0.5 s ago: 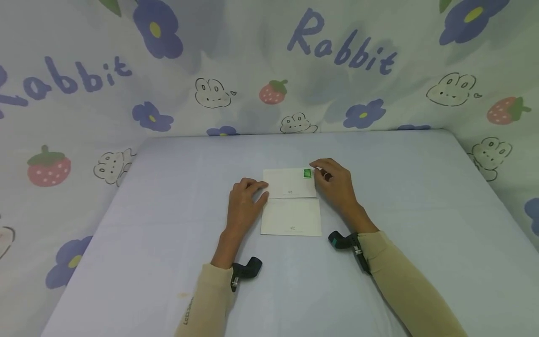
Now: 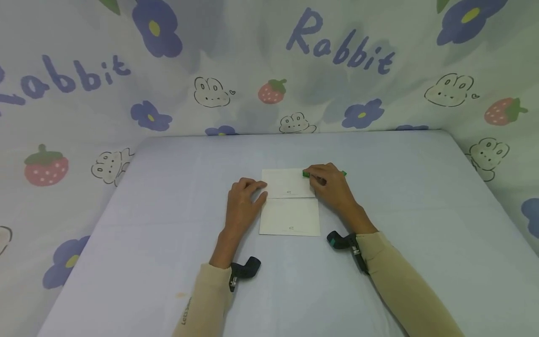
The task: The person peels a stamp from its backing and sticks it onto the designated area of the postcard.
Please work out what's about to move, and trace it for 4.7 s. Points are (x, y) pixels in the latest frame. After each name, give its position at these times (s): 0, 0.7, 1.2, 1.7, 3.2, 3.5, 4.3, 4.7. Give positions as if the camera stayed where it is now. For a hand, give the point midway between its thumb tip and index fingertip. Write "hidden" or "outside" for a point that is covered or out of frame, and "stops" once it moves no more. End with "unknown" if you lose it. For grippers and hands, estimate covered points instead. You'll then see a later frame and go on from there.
right hand: (299, 175) (302, 171) (298, 178) (300, 174) (308, 174) (315, 174) (332, 174) (337, 175)

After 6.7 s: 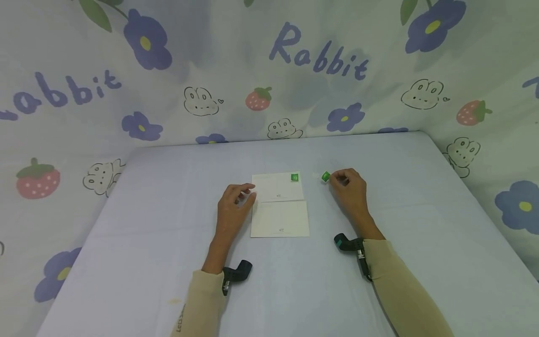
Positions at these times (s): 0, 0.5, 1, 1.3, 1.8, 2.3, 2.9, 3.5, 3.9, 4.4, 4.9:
green postage stamp: (326, 177) (325, 177) (325, 178) (325, 177) (324, 179) (324, 180) (324, 182) (323, 184) (323, 186) stops
right hand: (324, 177) (324, 178) (324, 179) (324, 179) (323, 181) (323, 182) (322, 184) (321, 185) stops

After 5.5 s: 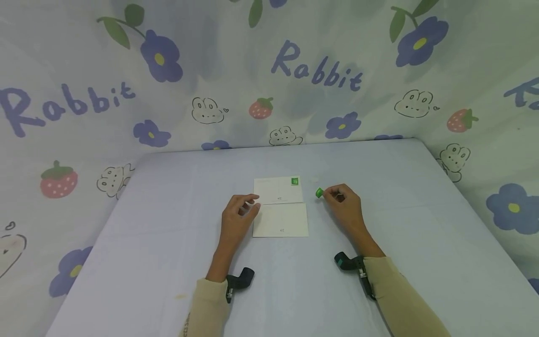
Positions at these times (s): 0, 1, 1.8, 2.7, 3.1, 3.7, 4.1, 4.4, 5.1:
green postage stamp: (319, 193) (319, 196) (317, 199) (315, 204) (315, 205) (314, 208) (314, 209) (313, 211) (311, 215)
left hand: (249, 202) (251, 204) (251, 207) (253, 211) (253, 212) (254, 213) (256, 215) (256, 216) (259, 219)
right hand: (318, 194) (317, 197) (315, 200) (313, 205) (312, 207) (312, 210) (312, 210) (311, 213) (309, 217)

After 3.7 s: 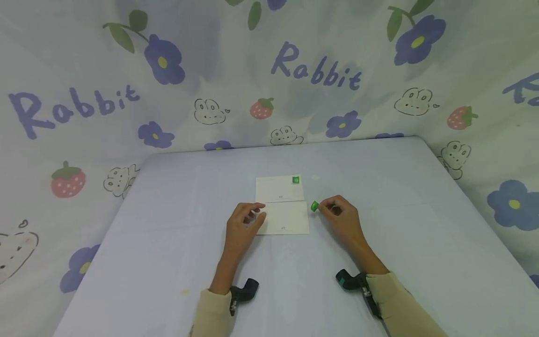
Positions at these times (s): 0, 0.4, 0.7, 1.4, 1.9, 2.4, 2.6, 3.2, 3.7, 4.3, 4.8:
green postage stamp: (314, 206) (314, 206) (313, 209) (311, 213) (310, 216) (308, 218) (308, 218) (306, 222) (304, 225) (303, 228) (302, 233)
left hand: (256, 211) (257, 213) (257, 213) (260, 217) (264, 220) (266, 221) (267, 221) (271, 224) (276, 228) (282, 231) (289, 237)
right hand: (312, 208) (312, 208) (311, 211) (309, 215) (308, 217) (306, 219) (306, 220) (304, 224) (302, 227) (300, 230) (299, 235)

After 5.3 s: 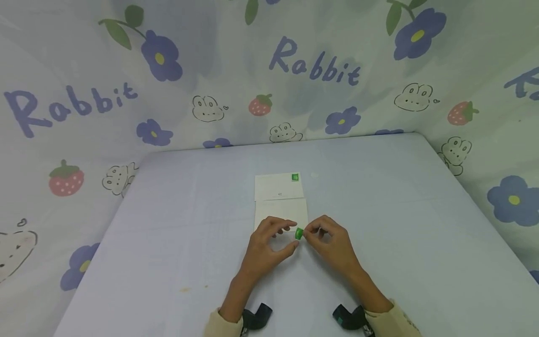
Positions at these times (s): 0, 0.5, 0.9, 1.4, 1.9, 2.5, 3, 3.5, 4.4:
right hand: (296, 236) (293, 238) (295, 235) (290, 236) (291, 235) (290, 235) (293, 234) (299, 230) (310, 224)

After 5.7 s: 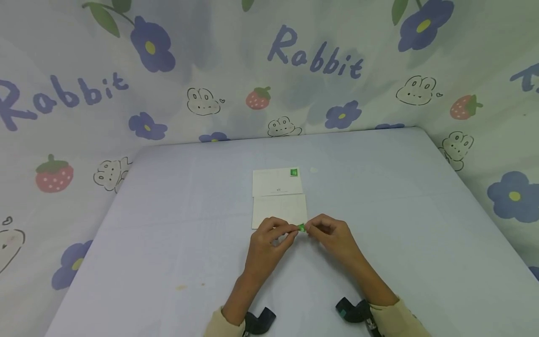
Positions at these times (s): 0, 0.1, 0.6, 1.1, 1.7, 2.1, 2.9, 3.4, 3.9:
left hand: (289, 234) (288, 234) (290, 235) (285, 229) (278, 225) (274, 223) (269, 221) (265, 219) (263, 218)

